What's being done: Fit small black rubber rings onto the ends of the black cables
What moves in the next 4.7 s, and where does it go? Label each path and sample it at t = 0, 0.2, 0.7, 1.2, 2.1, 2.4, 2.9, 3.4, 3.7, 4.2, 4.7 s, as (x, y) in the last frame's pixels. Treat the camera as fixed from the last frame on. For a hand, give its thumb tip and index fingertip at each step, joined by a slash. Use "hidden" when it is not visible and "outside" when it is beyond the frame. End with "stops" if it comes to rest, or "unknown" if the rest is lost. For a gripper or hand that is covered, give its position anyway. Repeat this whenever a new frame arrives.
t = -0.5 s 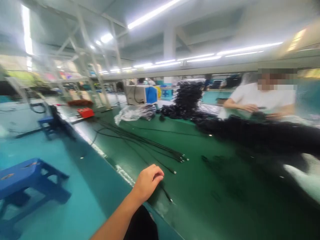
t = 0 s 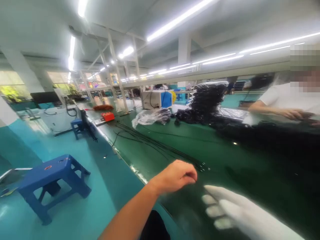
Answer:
black cable: (197, 185) (219, 199) (251, 196) (268, 232) (262, 205) (259, 226) (256, 205) (247, 228) (248, 203) (233, 235) (240, 201)
left hand: (192, 179)/(194, 181) (214, 192)/(214, 194) (222, 183)/(227, 186) (234, 237)/outside (217, 206)/(215, 214) (240, 206)/(229, 201) (211, 207)/(211, 214) (219, 193)/(219, 199) (207, 198)/(207, 205) (216, 209)/(215, 205) (204, 201)/(206, 207)
right hand: (220, 202)/(208, 191) (213, 204)/(200, 212) (243, 208)/(222, 210) (259, 179)/(242, 173) (256, 180)/(239, 174) (246, 219)/(214, 208) (250, 189)/(235, 182) (246, 219)/(227, 212) (247, 188)/(229, 177) (228, 222)/(218, 221) (241, 185)/(226, 174)

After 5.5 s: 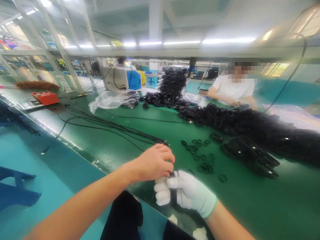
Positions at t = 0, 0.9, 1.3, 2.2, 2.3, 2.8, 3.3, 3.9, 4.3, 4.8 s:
black cable: (173, 191) (171, 177) (174, 184) (174, 199) (173, 193) (176, 175) (178, 176) (176, 174) (202, 160) (208, 158)
left hand: (172, 174)/(169, 176) (171, 178)/(171, 172) (170, 182)/(174, 178) (167, 183)/(182, 185) (166, 179)/(180, 181) (169, 169)/(180, 170) (172, 166)/(173, 168) (174, 171)/(173, 169) (170, 157)/(170, 157) (195, 163)/(197, 162)
right hand: (169, 182)/(161, 182) (171, 188)/(160, 195) (169, 181)/(164, 188) (190, 199)/(175, 191) (191, 190)/(180, 171) (170, 192)/(164, 171) (175, 176)/(167, 171) (168, 181)/(167, 181) (198, 156)/(192, 154) (205, 149)/(200, 149)

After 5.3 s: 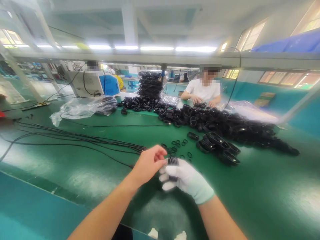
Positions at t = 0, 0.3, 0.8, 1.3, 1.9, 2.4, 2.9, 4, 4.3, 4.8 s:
black cable: (173, 167) (168, 172) (188, 161) (176, 162) (171, 174) (169, 173) (156, 180) (158, 177) (154, 176) (154, 173)
small black rubber ring: hidden hidden (171, 176) (163, 169) (153, 187) (156, 173) (154, 185) hidden hidden hidden
left hand: (164, 163)/(167, 160) (161, 164)/(165, 165) (163, 170)/(164, 171) (165, 164)/(163, 168) (152, 187)/(154, 189) (152, 184)/(159, 166) (153, 194)/(153, 185) (152, 167)/(161, 163) (154, 168)/(157, 164) (153, 175)/(150, 179)
right hand: (166, 169)/(163, 165) (160, 177)/(157, 172) (186, 158)/(178, 155) (167, 163)/(169, 157) (171, 183)/(163, 177) (162, 177)/(157, 168) (152, 193)/(155, 161) (162, 167)/(152, 173) (157, 170)/(148, 169) (151, 185)/(149, 172)

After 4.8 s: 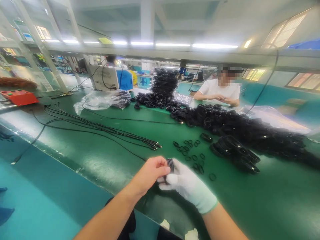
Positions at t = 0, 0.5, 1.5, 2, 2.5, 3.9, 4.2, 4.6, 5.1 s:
black cable: (170, 167) (167, 170) (249, 149) hidden hidden hidden hidden hidden hidden
black cable: (107, 137) (107, 137) (107, 137) (120, 148) (163, 173) (175, 188) (184, 173) (176, 195) (175, 179)
left hand: (169, 169)/(166, 173) (160, 163)/(167, 161) (151, 161)/(150, 157) (143, 166)/(148, 164) (155, 169)/(158, 171) (173, 166)/(170, 167) (162, 173)/(163, 179) (175, 173)/(171, 172) (164, 186)/(161, 192)
right hand: (167, 178)/(164, 166) (168, 178)/(161, 166) (245, 150)/(252, 145) unknown

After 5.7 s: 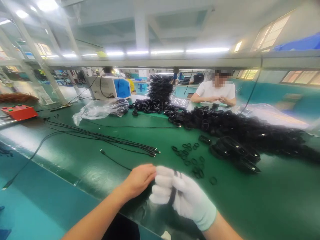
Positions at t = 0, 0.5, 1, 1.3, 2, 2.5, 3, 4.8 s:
black cable: (173, 193) (169, 195) (170, 194) (176, 178) (167, 209) (167, 200) outside (164, 201)
left hand: (157, 174)/(159, 179) (164, 194)/(160, 194) (154, 175)/(157, 182) (157, 189)/(156, 196) (164, 188)/(160, 188) (146, 189)/(147, 192) outside/(50, 239) (143, 204)/(149, 218)
right hand: (176, 180)/(169, 178) (165, 184)/(159, 180) (171, 178)/(162, 173) (177, 163)/(170, 157) (162, 199)/(153, 198) (166, 192)/(155, 188) outside (161, 183)/(148, 175)

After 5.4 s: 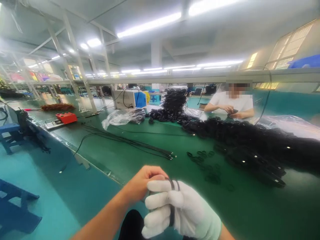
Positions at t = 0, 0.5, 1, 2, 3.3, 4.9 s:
black cable: (172, 208) (179, 188) (180, 202) (180, 202) (186, 216) hidden
left hand: (168, 181)/(167, 186) (166, 204)/(166, 214) (166, 197)/(168, 210) (164, 205)/(166, 218) (179, 192)/(178, 193) unknown
right hand: (173, 193)/(164, 194) (176, 172)/(170, 166) (179, 185)/(173, 182) (179, 183)/(173, 181) (186, 207)/(180, 209) unknown

